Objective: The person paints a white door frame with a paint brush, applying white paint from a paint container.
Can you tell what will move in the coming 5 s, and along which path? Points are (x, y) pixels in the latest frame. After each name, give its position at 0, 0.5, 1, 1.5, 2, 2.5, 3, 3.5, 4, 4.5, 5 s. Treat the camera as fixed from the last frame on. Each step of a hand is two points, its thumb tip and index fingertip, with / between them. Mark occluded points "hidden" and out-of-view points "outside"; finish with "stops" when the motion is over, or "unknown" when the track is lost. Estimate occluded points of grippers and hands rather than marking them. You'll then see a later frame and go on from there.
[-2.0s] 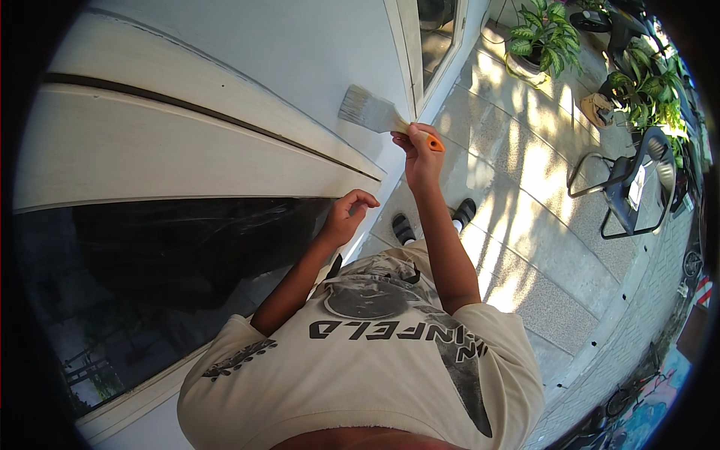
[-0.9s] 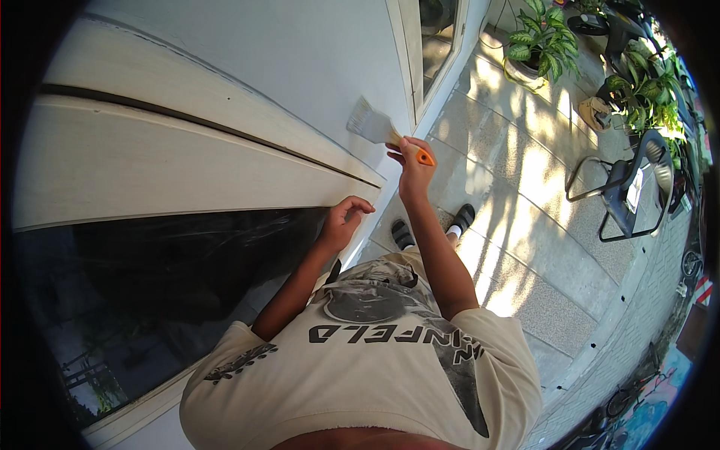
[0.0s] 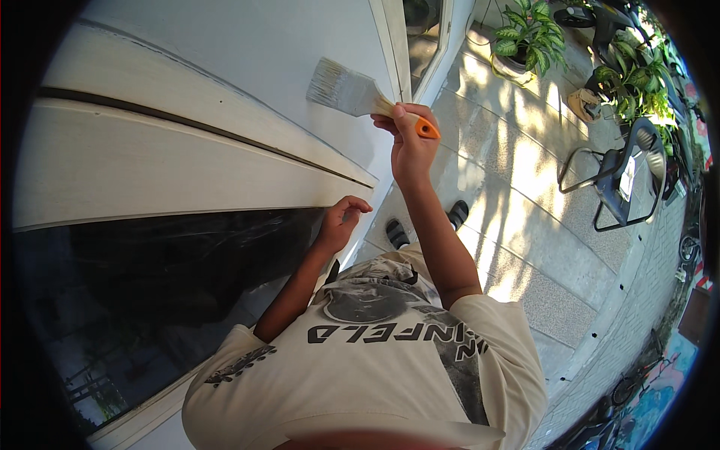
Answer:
paint brush with orange-tipped handle: (367, 99) (391, 158) (372, 113) (386, 164) (356, 131) (378, 165) (370, 158) (372, 153) (369, 154) (326, 64) (387, 156)
right hand: (401, 112)/(399, 108) (400, 157)/(400, 157) (400, 124)/(397, 123) (395, 168)/(395, 167) (381, 146)/(382, 145) (388, 171)/(389, 172) (380, 159)/(380, 162) (388, 162)/(388, 162) (376, 155)/(377, 159) (377, 85)/(383, 86) (398, 154)/(399, 157)

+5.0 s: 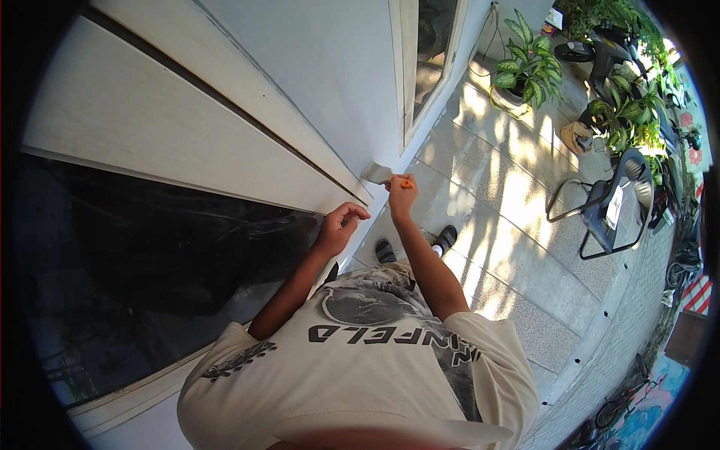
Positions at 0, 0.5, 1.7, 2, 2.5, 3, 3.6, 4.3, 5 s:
paint brush with orange-tipped handle: (384, 175) (364, 98) (448, 178) (457, 213) (474, 271) (531, 272) (604, 242) (627, 232) (634, 219)
left hand: (357, 219)/(363, 217) (362, 217)/(369, 214) (416, 246)/(420, 239) (423, 277)/(427, 270) (447, 326)/(450, 320) (500, 305)/(505, 301) (587, 259)/(590, 257) (621, 223)/(623, 224) (621, 190)/(623, 191)
right hand: (395, 174)/(396, 177) (405, 122)/(408, 122) (463, 172)/(465, 174) (470, 206)/(471, 206) (489, 262)/(489, 261) (543, 268)/(540, 266) (612, 243)/(610, 242) (632, 236)/(629, 235) (640, 225)/(638, 225)

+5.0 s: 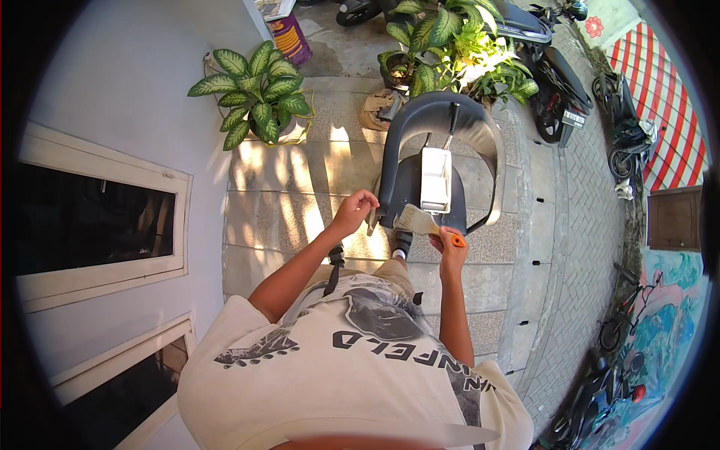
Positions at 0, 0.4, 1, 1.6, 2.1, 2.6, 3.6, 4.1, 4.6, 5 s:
paint brush with orange-tipped handle: (426, 225) (453, 184) (442, 170) (451, 169) (444, 172) (443, 171) (442, 185) (460, 185) (473, 176) (401, 170)
left hand: (369, 204)/(375, 203) (377, 197)/(376, 190) (383, 199)/(363, 189) (384, 198)/(366, 182) (383, 197)/(364, 181) (383, 199)/(364, 181) (382, 201)/(364, 182) (384, 203)/(365, 184) (399, 235)/(396, 226) (380, 260)/(384, 258)
right hand: (443, 228)/(442, 227) (465, 184)/(463, 184) (447, 170)/(448, 170) (455, 168)/(455, 169) (444, 171)/(444, 170) (443, 170)/(445, 169) (446, 191)/(443, 187) (464, 187)/(464, 184) (490, 183)/(484, 181) (427, 170)/(418, 169)

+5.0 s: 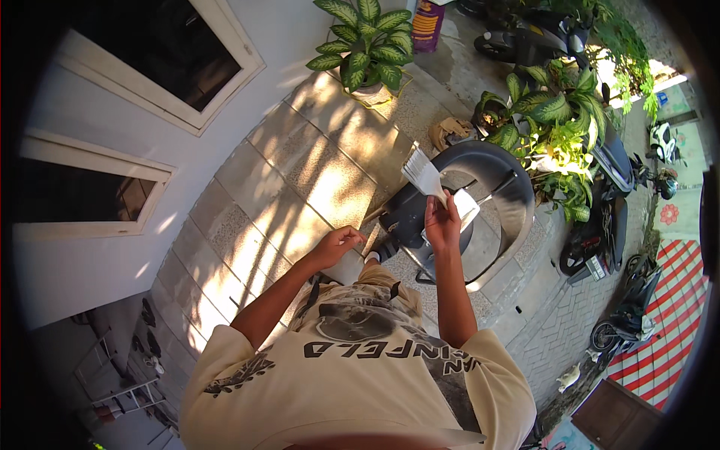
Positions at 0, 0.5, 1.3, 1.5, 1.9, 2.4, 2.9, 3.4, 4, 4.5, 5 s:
paint brush with orange-tipped handle: (431, 183) (297, 197) (178, 175) (168, 155) (159, 145) (146, 158) (149, 143) (154, 142) (161, 140) (172, 147) (132, 125)
left hand: (357, 241)/(362, 242) (241, 266)/(247, 262) (163, 263)/(165, 258) (151, 241)/(152, 236) (136, 225)/(139, 221) (116, 223)/(119, 220) (112, 204)/(115, 201) (115, 178)/(116, 174) (112, 163)/(114, 162) stops
right hand: (452, 200)/(446, 193) (327, 203)/(314, 201) (195, 168)/(189, 170) (183, 147)/(177, 149) (173, 139)/(167, 140) (155, 159)/(153, 159) (155, 151)/(157, 147) (160, 147)/(163, 144) (166, 146)/(168, 144) (174, 149)/(177, 148) (136, 133)/(140, 130)

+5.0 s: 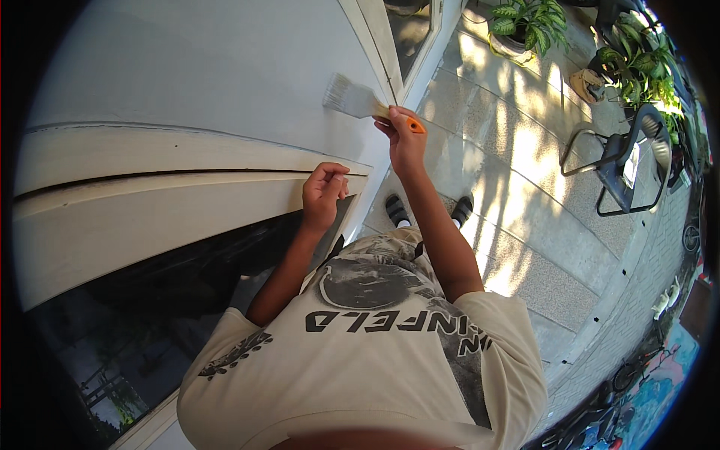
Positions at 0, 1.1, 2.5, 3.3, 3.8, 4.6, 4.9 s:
paint brush with orange-tipped handle: (369, 103) (386, 145) (373, 111) (369, 106) (370, 131) (365, 127) (365, 116)
left hand: (341, 175)/(347, 172) (335, 178)/(341, 175) (339, 180)/(344, 178) (334, 182)/(340, 179) (328, 184)/(334, 181) (332, 183)/(338, 181) (334, 181)/(340, 178)
right hand: (399, 114)/(395, 110) (395, 146)/(394, 145) (392, 116)/(389, 113) (392, 114)/(390, 111) (384, 135)/(381, 133) (381, 128)/(379, 128) (390, 125)/(387, 122)

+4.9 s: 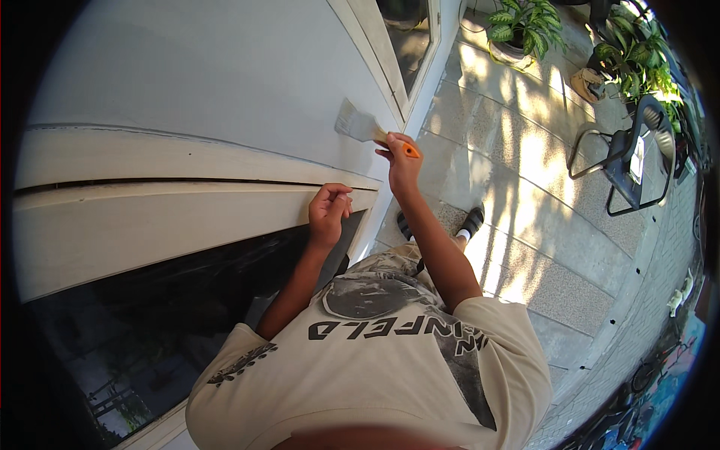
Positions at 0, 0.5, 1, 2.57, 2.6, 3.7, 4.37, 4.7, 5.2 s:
paint brush with orange-tipped handle: (371, 129) (378, 140) (396, 150) (378, 109) (384, 115) (403, 142) (385, 120) (396, 135) (387, 121)
left hand: (343, 194)/(349, 191) (340, 197)/(346, 195) (342, 192)/(347, 189) (349, 189)/(355, 188) (349, 190)/(354, 188) (346, 188)/(351, 187) (347, 187)/(352, 185) (358, 176)/(364, 175) (351, 175)/(357, 174)
right hand: (396, 137)/(393, 134) (389, 140)/(387, 140) (404, 151)/(404, 149) (401, 113)/(398, 111) (405, 119)/(402, 118) (408, 142)/(408, 143) (404, 123)/(402, 123) (405, 133)/(404, 135) (405, 127)/(403, 125)

